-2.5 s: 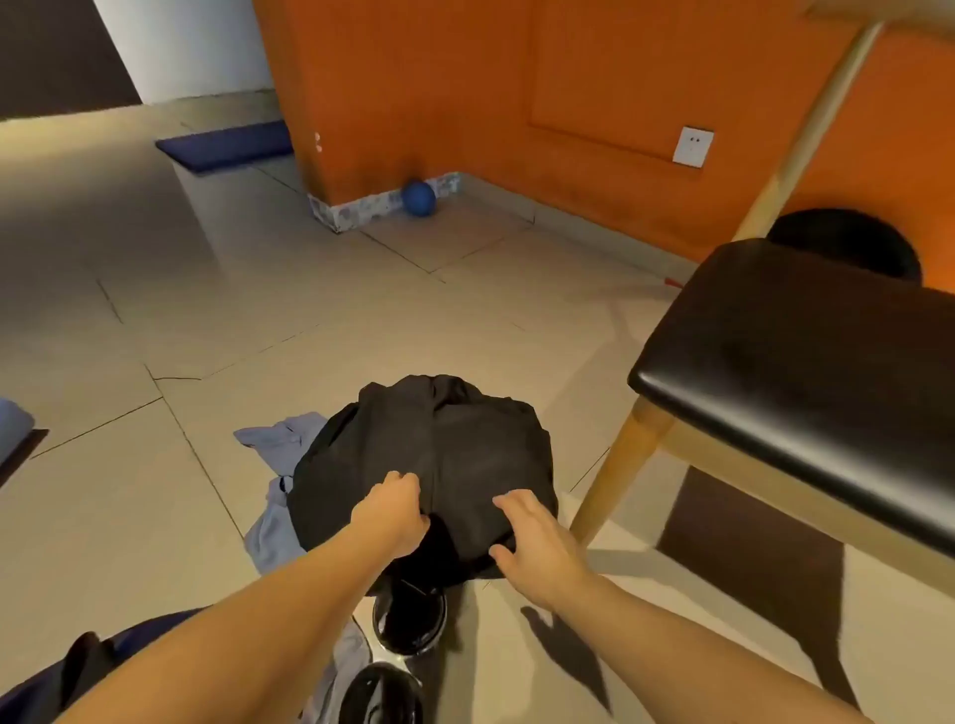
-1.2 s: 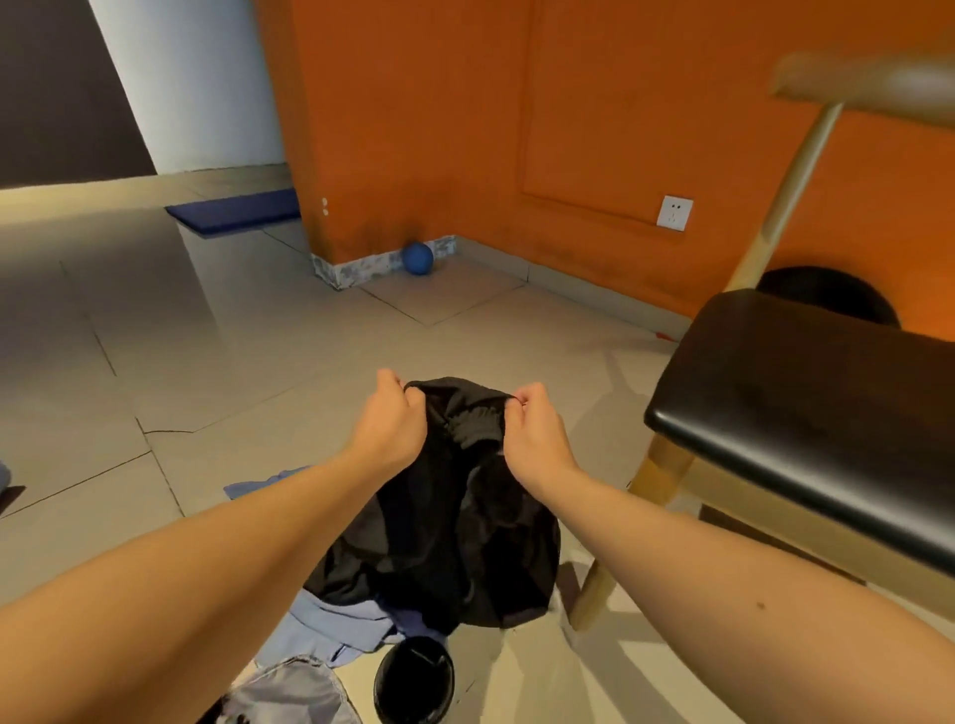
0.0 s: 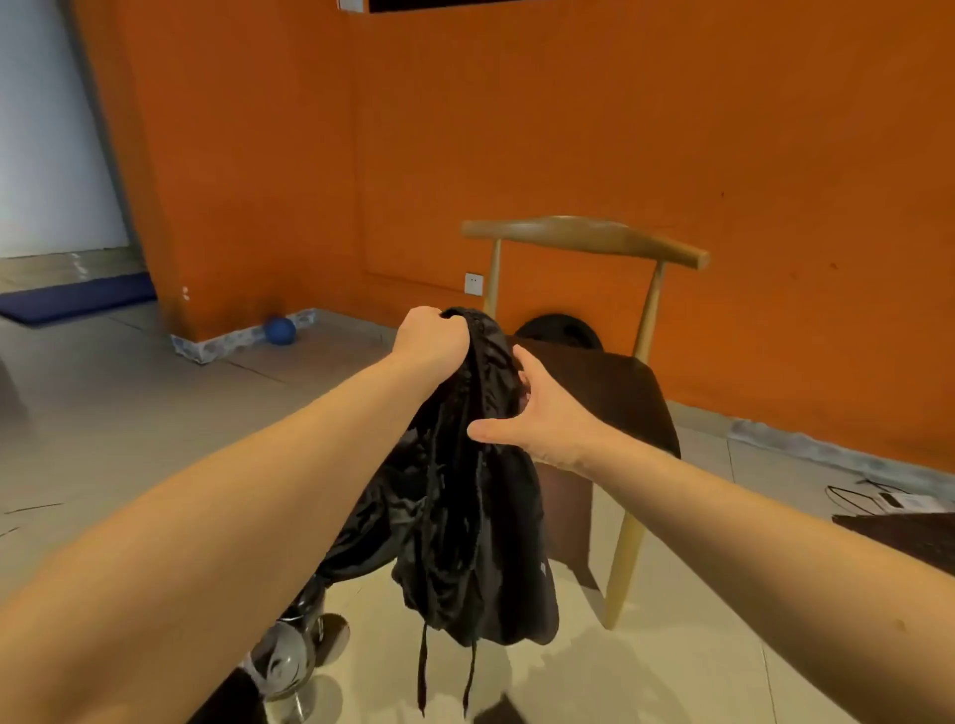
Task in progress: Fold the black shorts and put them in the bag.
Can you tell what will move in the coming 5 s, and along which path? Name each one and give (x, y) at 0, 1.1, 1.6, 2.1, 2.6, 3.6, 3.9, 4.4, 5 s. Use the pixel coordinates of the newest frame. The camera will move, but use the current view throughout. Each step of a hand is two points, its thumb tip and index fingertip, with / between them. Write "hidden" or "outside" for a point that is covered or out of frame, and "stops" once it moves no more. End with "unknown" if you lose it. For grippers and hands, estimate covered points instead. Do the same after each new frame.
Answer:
black shorts: (470, 493) (502, 499) (502, 491) (542, 529) (494, 516) (516, 550) (513, 547) (503, 532) (485, 545)
left hand: (447, 330)/(437, 328) (413, 398)/(399, 417) (462, 439)/(446, 441) (496, 479)/(482, 476) (458, 389)/(444, 398) (486, 489)/(459, 488) (442, 429)/(425, 443) (464, 454)/(462, 451) (436, 411)/(425, 419)
right hand: (463, 422)/(513, 344) (591, 400)/(600, 422) (582, 391)/(579, 403) (554, 404)/(552, 408) (601, 472)/(615, 445) (577, 452)/(566, 430) (622, 490)/(630, 478) (600, 448)/(588, 451) (613, 490)/(630, 511)

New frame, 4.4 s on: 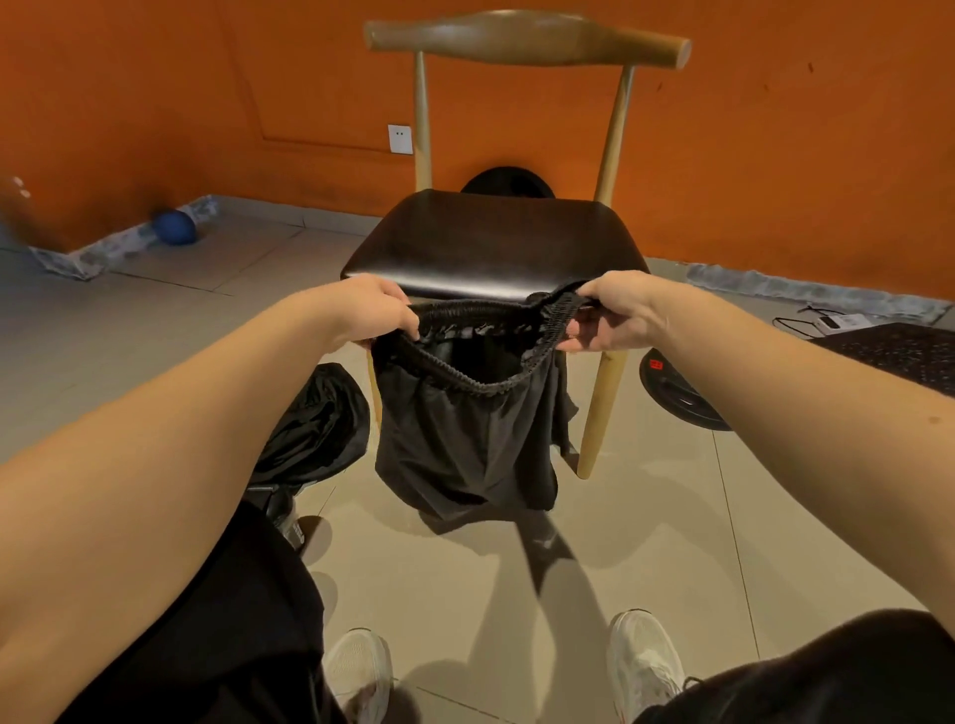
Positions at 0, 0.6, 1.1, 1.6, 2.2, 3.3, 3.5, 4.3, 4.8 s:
black shorts: (475, 411) (456, 428) (494, 410) (499, 362) (509, 271) (513, 267) (512, 264) (512, 207) (510, 206)
left hand: (416, 331)/(412, 327) (370, 282)/(358, 294) (354, 300)/(369, 310) (394, 185)/(369, 210) (373, 110)/(371, 111) (479, 197)/(455, 153) (473, 178)/(465, 153) (496, 268)/(487, 238) (572, 229)/(557, 246)
right hand: (575, 302)/(562, 307) (592, 347)/(611, 366) (601, 303)/(600, 305) (625, 213)/(625, 221) (617, 113)/(630, 131) (556, 201)/(583, 174) (558, 200)/(581, 167) (599, 263)/(577, 239) (644, 257)/(644, 249)

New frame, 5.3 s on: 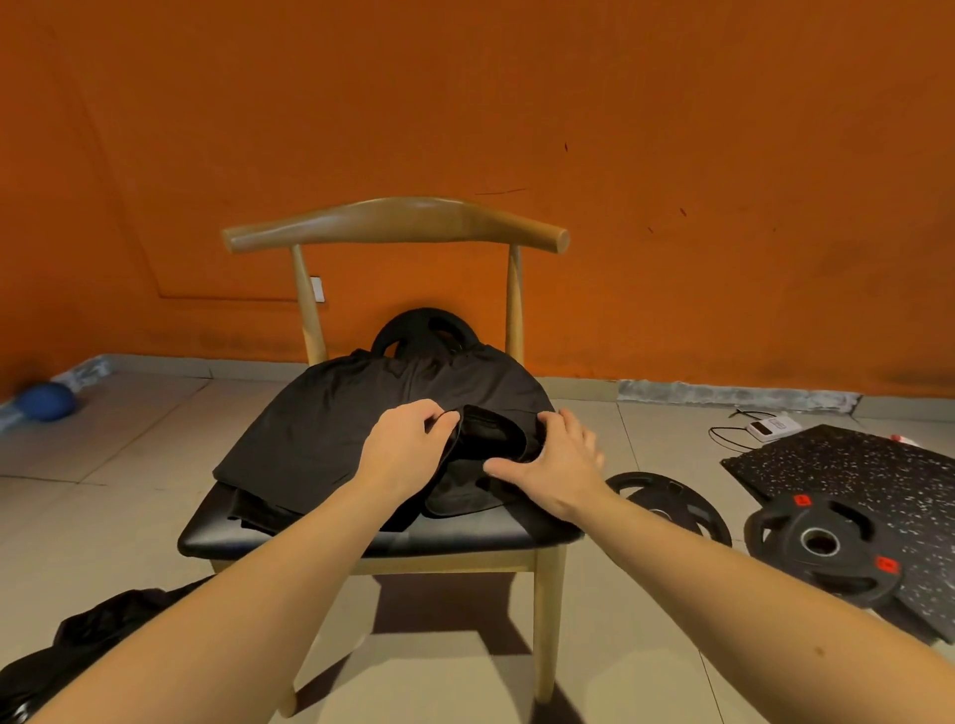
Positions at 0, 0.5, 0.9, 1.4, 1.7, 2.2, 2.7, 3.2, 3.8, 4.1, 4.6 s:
black shorts: (380, 418) (391, 417) (401, 427) (408, 428) (407, 432) (407, 435) (405, 431) (350, 437) (324, 457) (310, 476) (296, 469)
left hand: (451, 410)/(445, 435) (461, 438)/(461, 445) (478, 488)/(446, 494) (505, 457)/(501, 455) (548, 481)/(519, 448) (573, 462)/(530, 427) (529, 435)/(526, 428) (461, 385)/(462, 384) (287, 430)/(266, 417) (260, 457)/(243, 440) (206, 456)/(194, 422)
right hand: (489, 458)/(538, 418) (582, 454)/(580, 429) (598, 470)/(583, 454) (569, 445)/(576, 447) (575, 430)/(570, 430) (560, 407)/(555, 406) (535, 407)/(534, 416) (464, 333)/(458, 335) (272, 383)/(277, 384) (261, 412)/(267, 413) (291, 411)/(285, 416)

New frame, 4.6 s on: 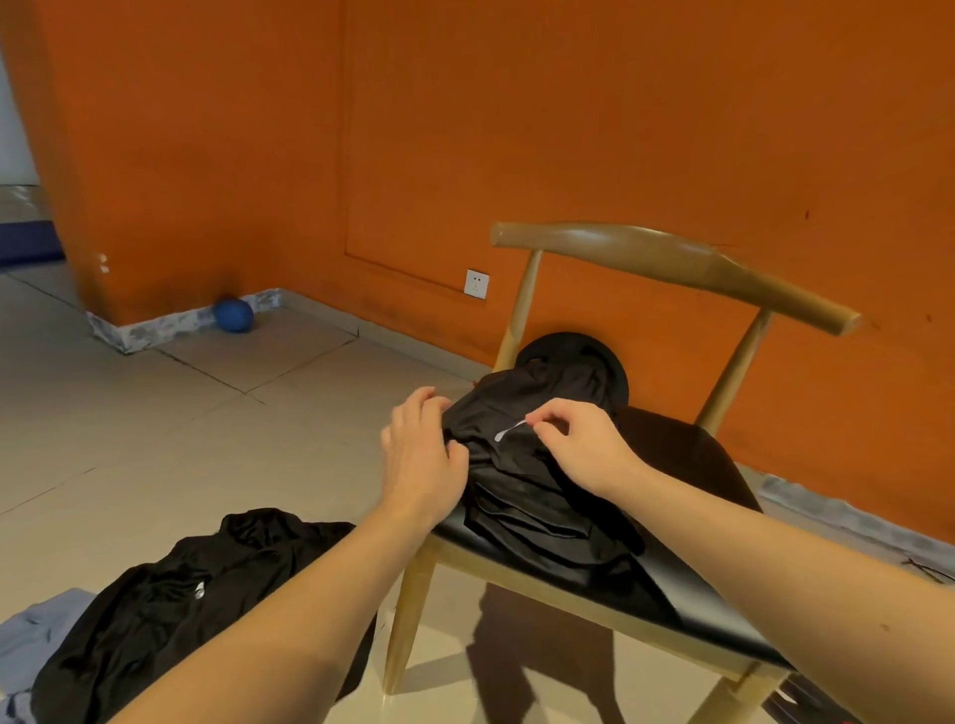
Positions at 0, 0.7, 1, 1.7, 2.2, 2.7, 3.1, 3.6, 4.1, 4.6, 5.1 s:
black shorts: (530, 478) (544, 458) (554, 455) (584, 514) (556, 508) (590, 508) (579, 507) (589, 504) (623, 496) (573, 461) (576, 474)
left hand: (452, 434)/(448, 398) (523, 545)/(525, 486) (519, 516)/(532, 499) (553, 414)/(521, 410) (488, 405)/(488, 409) (572, 531)/(559, 495) (507, 593)/(545, 516) (523, 565)/(538, 543) (580, 473)/(577, 475) (546, 406)/(531, 382) (581, 441)/(568, 413)
right hand: (539, 419)/(528, 421) (575, 579)/(567, 504) (615, 546)/(594, 533) (632, 452)/(621, 446) (570, 382)/(571, 386) (670, 499)/(640, 475) (655, 669)/(633, 566) (690, 613)/(662, 579) (711, 489)/(711, 485) (636, 397)/(655, 410) (596, 439)/(596, 417)

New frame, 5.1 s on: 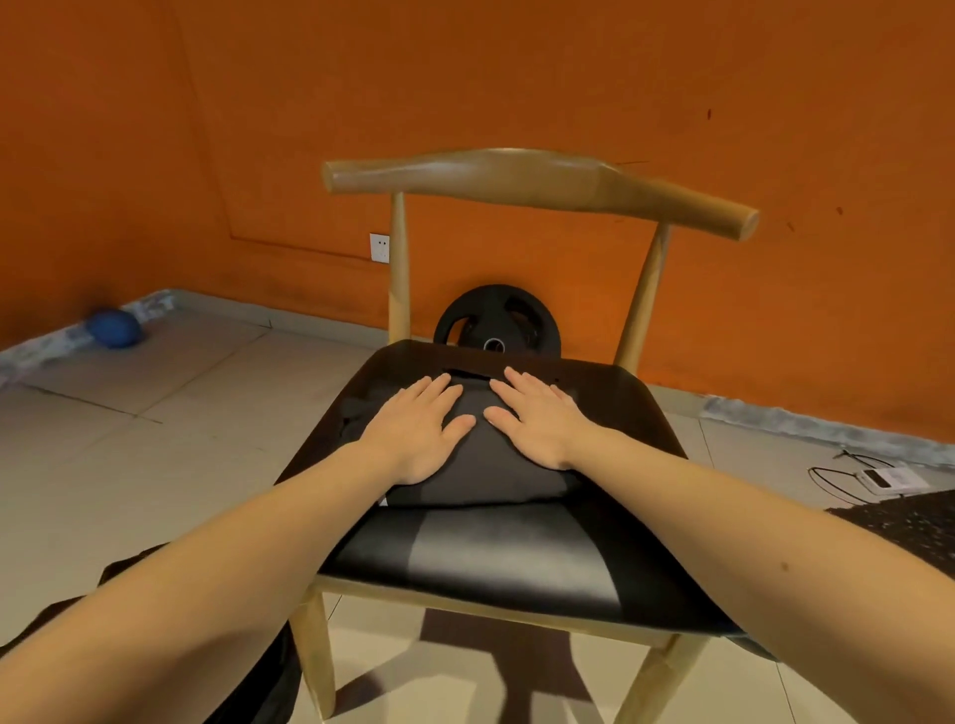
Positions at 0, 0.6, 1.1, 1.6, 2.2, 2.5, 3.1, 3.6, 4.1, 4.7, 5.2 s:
black shorts: (475, 448) (470, 438) (459, 446) (332, 534) outside hidden hidden outside outside hidden hidden
left hand: (471, 411)/(459, 379) (418, 391)/(349, 390) (424, 420)/(381, 410) (255, 506)/(250, 510) outside unknown
right hand: (489, 405)/(493, 377) (541, 411)/(569, 412) (509, 431)/(534, 441) (405, 495)/(401, 497) outside unknown

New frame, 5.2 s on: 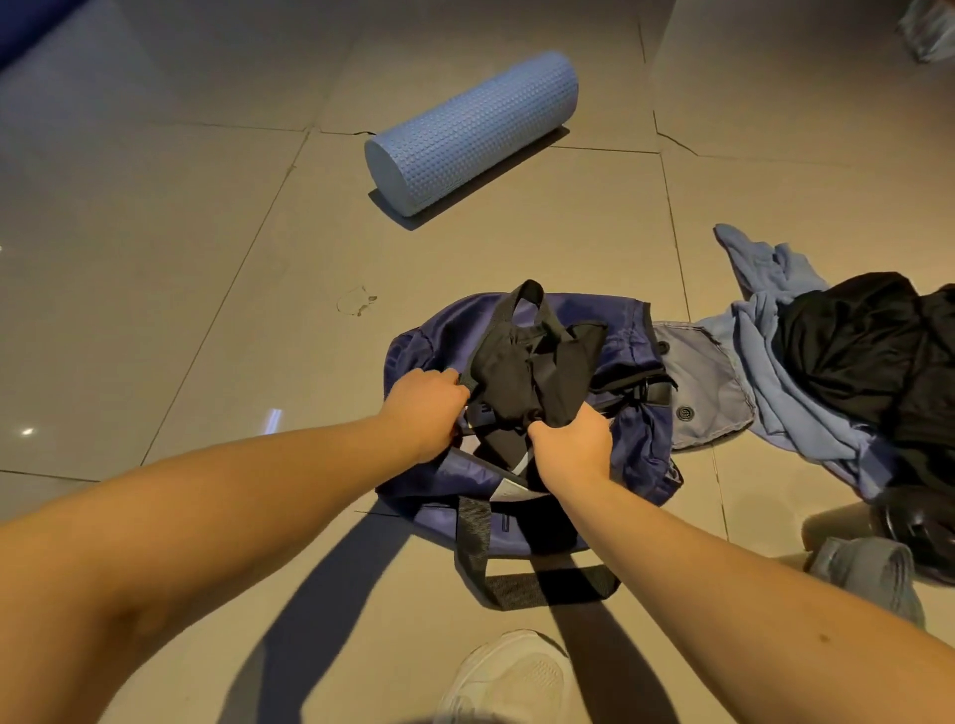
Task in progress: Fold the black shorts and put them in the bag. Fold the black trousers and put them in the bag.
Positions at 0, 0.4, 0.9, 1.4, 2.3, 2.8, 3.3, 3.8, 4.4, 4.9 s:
black shorts: (530, 376) (533, 383) (534, 387) (542, 390) (490, 367) (495, 393) (491, 380) (476, 427) (478, 427) (517, 427)
navy blue duffel bag: (515, 445) (514, 446) (518, 445) (515, 448) (525, 446) (522, 451) (521, 451) (515, 455) (522, 447) (529, 476)
left hand: (455, 416)/(456, 403) (440, 420)/(442, 404) (448, 412)/(445, 410) (462, 366)/(446, 375) (445, 328)/(438, 324) (480, 480)/(448, 466) (462, 498)/(444, 487) (497, 337)/(496, 321) (494, 329)/(489, 316) (754, 374)/(730, 368)
right hand: (541, 423)/(545, 419) (540, 429)/(545, 425) (542, 432)/(547, 426) (542, 440)/(551, 446) (494, 423)/(507, 411) (539, 435)/(566, 404) (513, 447)/(488, 424) (495, 445)/(479, 400) (499, 439)/(512, 393) (874, 400)/(874, 418)

